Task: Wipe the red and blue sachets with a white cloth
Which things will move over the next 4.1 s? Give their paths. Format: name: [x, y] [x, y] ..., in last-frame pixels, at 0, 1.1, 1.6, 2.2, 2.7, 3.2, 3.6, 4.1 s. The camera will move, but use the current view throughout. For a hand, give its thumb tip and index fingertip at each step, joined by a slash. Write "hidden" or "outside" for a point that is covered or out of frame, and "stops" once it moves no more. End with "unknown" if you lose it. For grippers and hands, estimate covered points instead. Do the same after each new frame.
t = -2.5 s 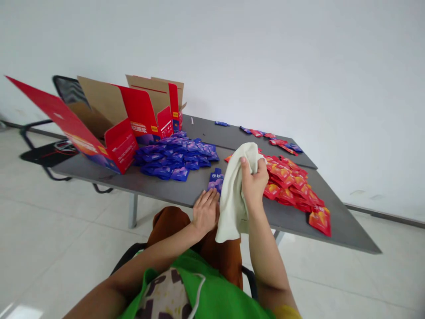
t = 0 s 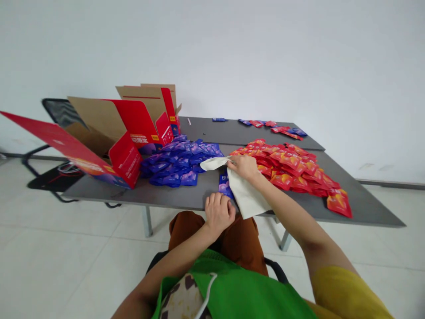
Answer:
white cloth: [242, 188] [237, 192] [245, 182] [245, 185] [242, 189] [254, 185] [266, 191] [264, 195]
blue sachet: [225, 185] [224, 174] [218, 187] [218, 188] [216, 193] [221, 183] [223, 183] [219, 181]
left hand: [230, 202]/[229, 199] [220, 198]/[221, 198] [217, 200]/[219, 199] [216, 201]/[220, 199] [217, 200]/[220, 200] [217, 190]/[214, 185] [218, 189]/[214, 175] [220, 187]/[215, 180]
right hand: [230, 161]/[232, 161] [218, 191]/[214, 186] [219, 175]/[219, 170] [221, 174]/[221, 173] [220, 190]/[216, 187] [235, 174]/[234, 171] [242, 184]/[245, 187] [239, 186]/[240, 189]

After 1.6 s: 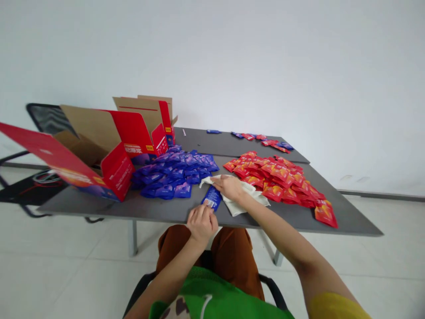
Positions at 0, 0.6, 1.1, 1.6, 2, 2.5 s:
white cloth: [238, 195] [237, 197] [235, 201] [247, 198] [258, 204] [256, 208]
left hand: [210, 213]/[213, 212] [210, 214]/[214, 212] [210, 213]/[213, 213] [210, 202]/[207, 197] [212, 202]/[207, 188] [214, 200]/[208, 192]
right hand: [213, 187]/[213, 182] [215, 187]/[215, 185] [213, 203]/[209, 199] [228, 187]/[227, 184] [235, 197]/[238, 200] [232, 199]/[233, 202]

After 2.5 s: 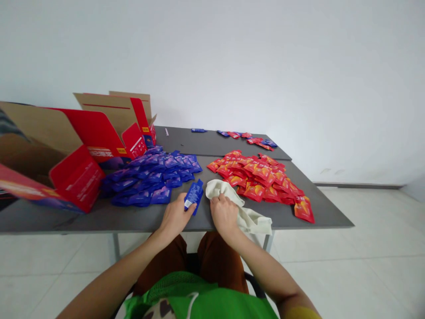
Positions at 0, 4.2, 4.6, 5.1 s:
white cloth: [238, 208] [217, 186] [239, 218] [229, 216]
blue sachet: [199, 130] [211, 133] [199, 186] [191, 205]
left hand: [194, 203]/[189, 195] [207, 131]/[205, 137] [194, 190]/[187, 199] [189, 211]/[188, 202]
right hand: [213, 200]/[215, 203] [209, 190]/[209, 186] [228, 185]/[225, 185] [198, 202]/[196, 199]

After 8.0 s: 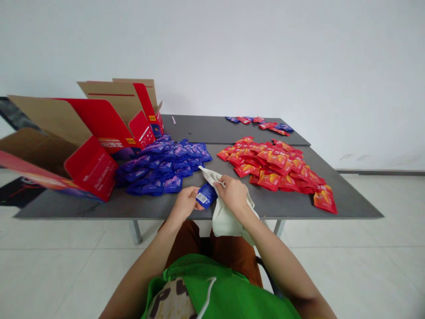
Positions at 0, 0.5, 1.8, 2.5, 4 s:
white cloth: [229, 210] [221, 212] [228, 211] [232, 207] [223, 187]
blue sachet: [206, 196] [204, 196] [198, 191] [159, 146] hidden
left hand: [201, 189]/[204, 192] [199, 190]/[203, 190] [194, 191]/[191, 193] [149, 151]/[148, 149] [213, 197]/[222, 188]
right hand: [217, 182]/[220, 181] [208, 182]/[212, 182] [220, 185]/[222, 184] [221, 187]/[222, 184] [215, 221]/[213, 190]

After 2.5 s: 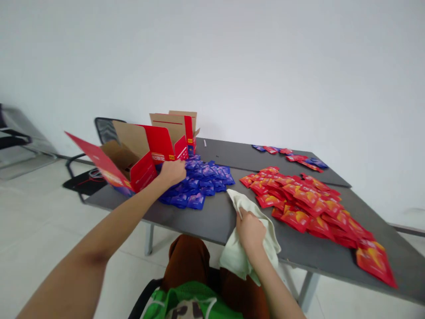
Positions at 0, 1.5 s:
white cloth: [247, 239] [240, 214]
left hand: [181, 169]/[180, 166] [229, 222]/[239, 215]
right hand: [238, 214]/[239, 211] [229, 248]/[231, 215]

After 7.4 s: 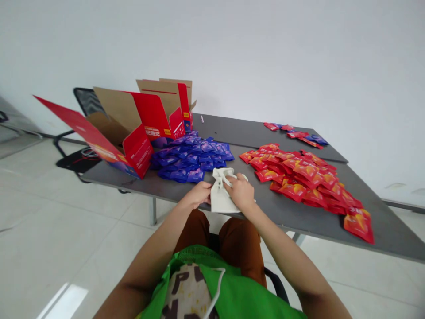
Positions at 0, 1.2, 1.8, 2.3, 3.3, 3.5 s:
white cloth: [224, 192] [216, 183] [222, 186] [220, 182] [248, 184] [249, 186]
blue sachet: [210, 195] hidden [209, 195] [212, 191] [182, 120] [181, 132]
left hand: [223, 190]/[221, 192] [218, 198]/[219, 199] [215, 198]/[218, 202] [216, 198]/[217, 200] [167, 122]/[156, 114] [170, 130]/[157, 125]
right hand: [224, 183]/[225, 179] [215, 175]/[218, 173] [219, 183]/[220, 179] [223, 187]/[217, 181] [248, 193]/[242, 182] [248, 192]/[242, 182]

